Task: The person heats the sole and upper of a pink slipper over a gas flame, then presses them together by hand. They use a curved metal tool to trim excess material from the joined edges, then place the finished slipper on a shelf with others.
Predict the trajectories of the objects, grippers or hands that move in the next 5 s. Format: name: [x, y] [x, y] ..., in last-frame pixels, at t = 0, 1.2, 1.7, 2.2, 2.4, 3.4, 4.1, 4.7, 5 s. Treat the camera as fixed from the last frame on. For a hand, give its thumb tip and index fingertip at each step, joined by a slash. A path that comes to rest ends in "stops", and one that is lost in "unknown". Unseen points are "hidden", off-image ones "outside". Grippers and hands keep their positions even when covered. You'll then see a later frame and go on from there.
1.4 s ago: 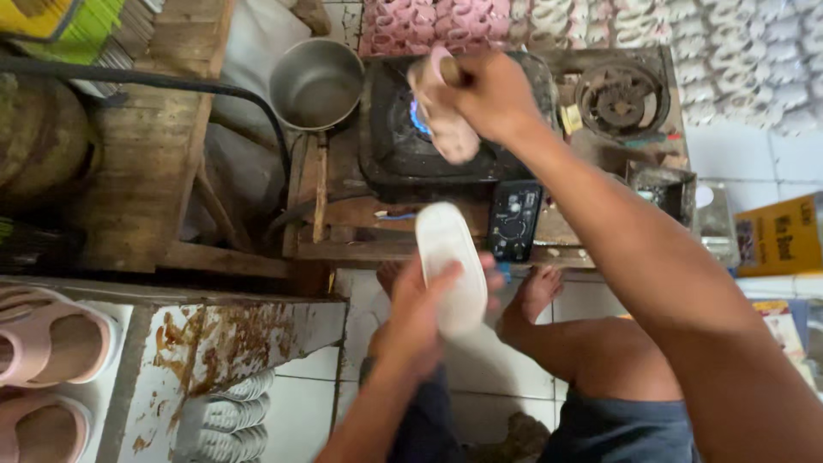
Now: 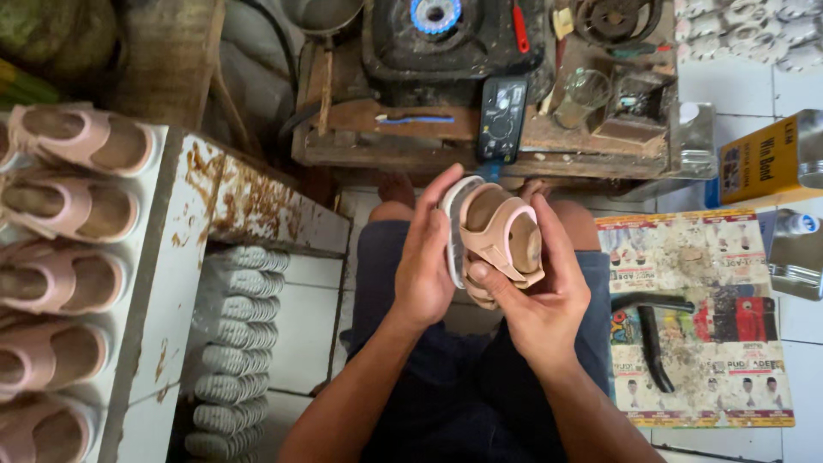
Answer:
pink sandal upper on a last: [502, 242] [499, 314] [507, 332] [503, 343] [500, 348] [519, 354] [541, 399] [538, 462] [519, 457]
white sole: [455, 229] [466, 268] [475, 287] [470, 294] [468, 300] [482, 316] [528, 337] [513, 419] [504, 405]
left hand: [436, 211]/[456, 171] [438, 289]/[470, 246] [442, 313]/[476, 266] [438, 316]/[472, 276] [431, 326]/[468, 283] [458, 341]/[481, 297] [484, 399]/[509, 330] [491, 421]/[519, 398] [477, 418]/[500, 405]
right hand: [477, 269]/[537, 202] [470, 343]/[526, 281] [471, 362]/[541, 299] [467, 371]/[538, 307] [464, 379]/[534, 313] [479, 377]/[522, 310] [543, 416]/[535, 425] outside/[560, 407] outside/[538, 404]

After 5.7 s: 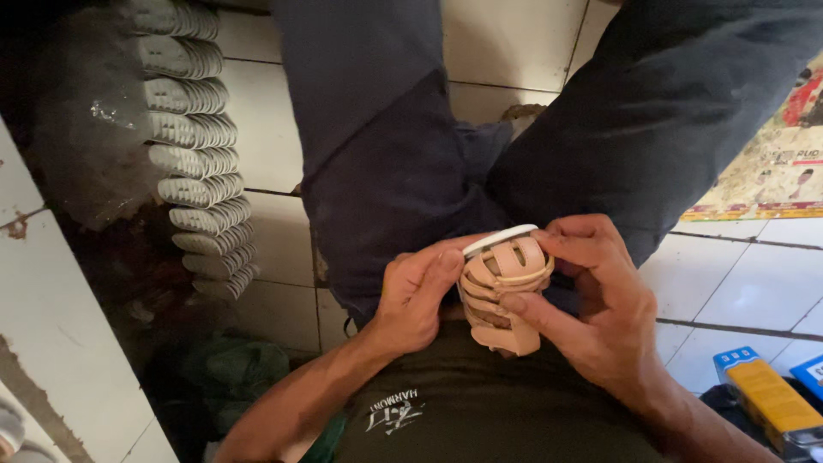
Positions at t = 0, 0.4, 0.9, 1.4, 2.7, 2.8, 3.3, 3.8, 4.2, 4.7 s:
pink sandal upper on a last: [505, 291] [504, 291] [479, 128] outside outside outside outside outside [590, 7] [561, 110]
white sole: [499, 239] [499, 252] [549, 77] outside outside outside outside outside outside [640, 69]
left hand: [453, 253]/[489, 239] [491, 304]/[502, 246] [476, 111]/outside outside outside outside unknown
right hand: [511, 303]/[539, 244] [503, 310]/[545, 207] [526, 243]/[563, 97] [617, 22]/outside [532, 42]/outside outside outside outside [531, 191]/[607, 23] [644, 102]/outside

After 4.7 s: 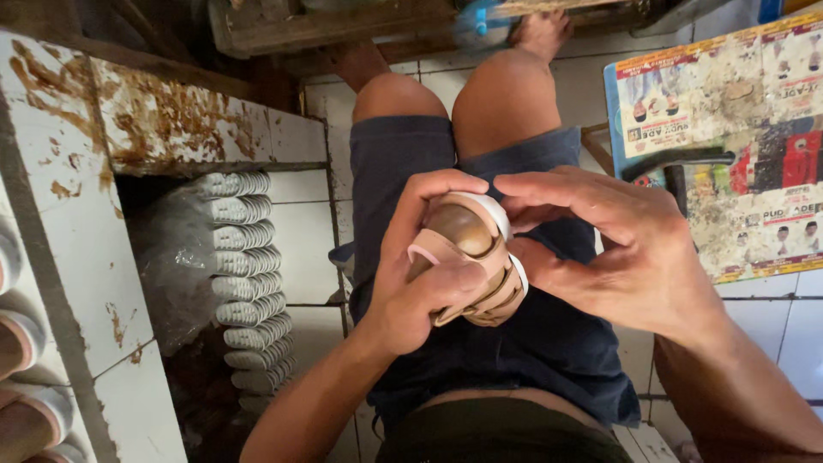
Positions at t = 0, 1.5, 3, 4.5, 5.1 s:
pink sandal upper on a last: [465, 261] [475, 221] [456, 177] [471, 199] [500, 250]
white sole: [503, 235] [515, 202] [490, 162] [502, 176] [510, 223]
dark curved metal hammer: [675, 177] [675, 177] [626, 193] [642, 282] [645, 208]
left hand: [471, 272]/[474, 193] [453, 187]/[474, 140] [447, 164]/[475, 134] [412, 161]/[446, 145] [520, 287]/[500, 218]
right hand: [518, 248]/[511, 181] [629, 182]/[658, 141] [541, 191]/[524, 169] [581, 255]/[560, 225] [617, 216]/[572, 210]

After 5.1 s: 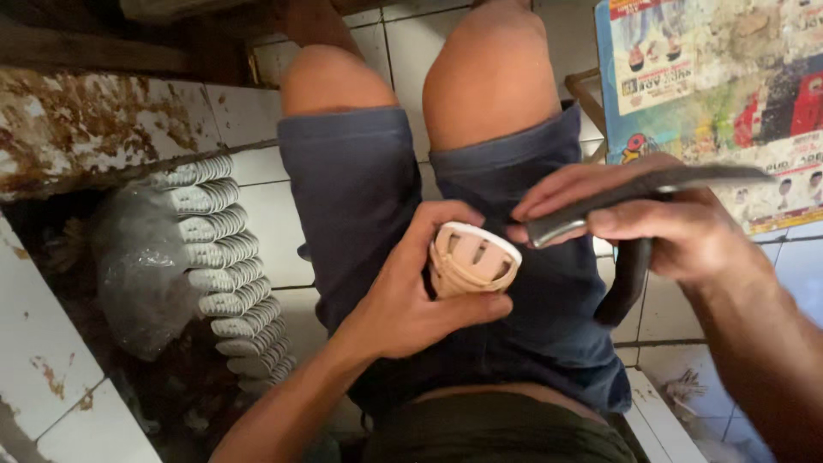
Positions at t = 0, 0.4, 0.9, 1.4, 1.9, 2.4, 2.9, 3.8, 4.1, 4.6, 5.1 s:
pink sandal upper on a last: [473, 266] [481, 259] [449, 234] [427, 234] [432, 213] [430, 212] [423, 204] [428, 205] [428, 197] [450, 211] [473, 228]
white sole: [484, 235] [487, 233] [461, 210] [468, 215] [470, 182] [468, 180] [457, 161] [459, 159] [456, 156] [463, 184] [476, 200]
dark curved metal hammer: [637, 206] [621, 145] [606, 162] [596, 180] [610, 272] [622, 303] [585, 233] [585, 177] [604, 174] [617, 168] [622, 123]
left hand: [497, 310]/[473, 228] [494, 291]/[473, 220] [468, 267]/[457, 210] [430, 212]/[449, 195] [428, 186]/[449, 174] [415, 176]/[448, 174] [429, 192]/[446, 174] [433, 196]/[453, 173] [445, 203]/[452, 172] [479, 239]/[451, 188] [495, 247]/[466, 190]
right hand: [604, 227]/[553, 214] [550, 225]/[516, 217] [535, 221]/[504, 203] [523, 220]/[501, 191] [529, 269]/[520, 230] [547, 297]/[532, 259] [517, 245]/[506, 215] [523, 192]/[502, 166] [544, 205]/[525, 178] [550, 208]/[521, 186] [550, 200]/[508, 186]

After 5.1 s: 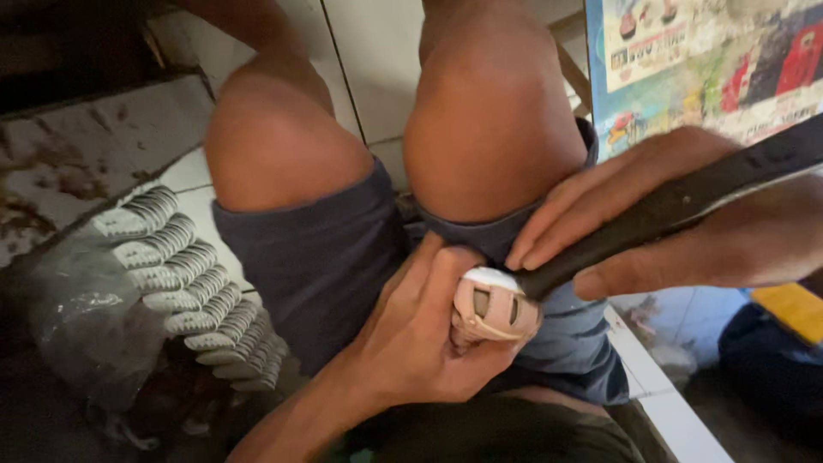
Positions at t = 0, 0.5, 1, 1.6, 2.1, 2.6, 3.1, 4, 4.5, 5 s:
pink sandal upper on a last: [494, 314] outside outside outside [446, 377] [426, 284] [415, 273] [424, 272] [517, 317] [569, 332]
white sole: [491, 278] [305, 436] hidden hidden [500, 339] [467, 248] [457, 230] [463, 233] [496, 265] [553, 282]
dark curved metal hammer: [675, 208] [761, 284] outside hidden [754, 437] [636, 287] [607, 264] [621, 238] [654, 110] [785, 320]
right hand: [588, 295]/[534, 272] [688, 227]/[599, 192] outside/[633, 441] outside [633, 366]/[584, 331] [541, 302]/[517, 268] [517, 268]/[491, 229] [553, 282]/[513, 245] [639, 104]/[659, 69] [542, 358]/[608, 310]

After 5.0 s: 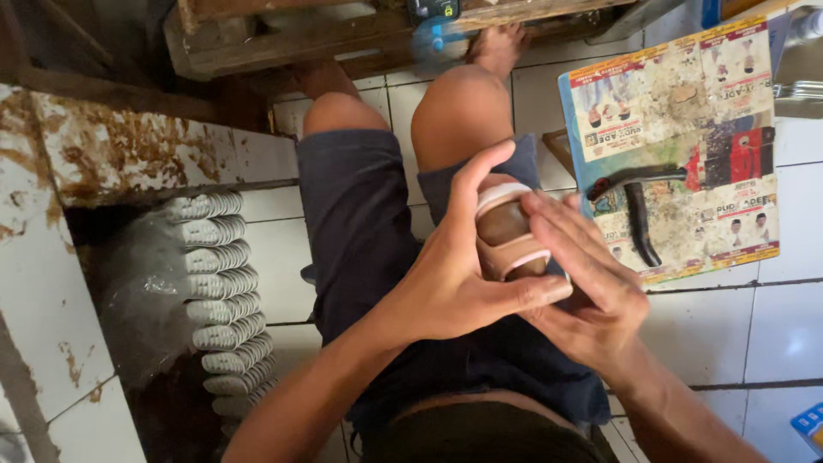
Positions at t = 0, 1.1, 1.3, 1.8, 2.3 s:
pink sandal upper on a last: [512, 238] [421, 75] [402, 42] [431, 109] [381, 277]
white sole: [499, 194] [404, 104] [414, 113] [432, 156] [448, 275]
left hand: [554, 289]/[501, 156] [411, 106]/[415, 38] [426, 130]/[403, 43] [432, 171]/[428, 113] [345, 307]/[432, 195]
right hand: [502, 290]/[534, 209] [435, 192]/[431, 99] [424, 112]/[421, 2] [448, 154]/[431, 85] [452, 183]/[397, 125]

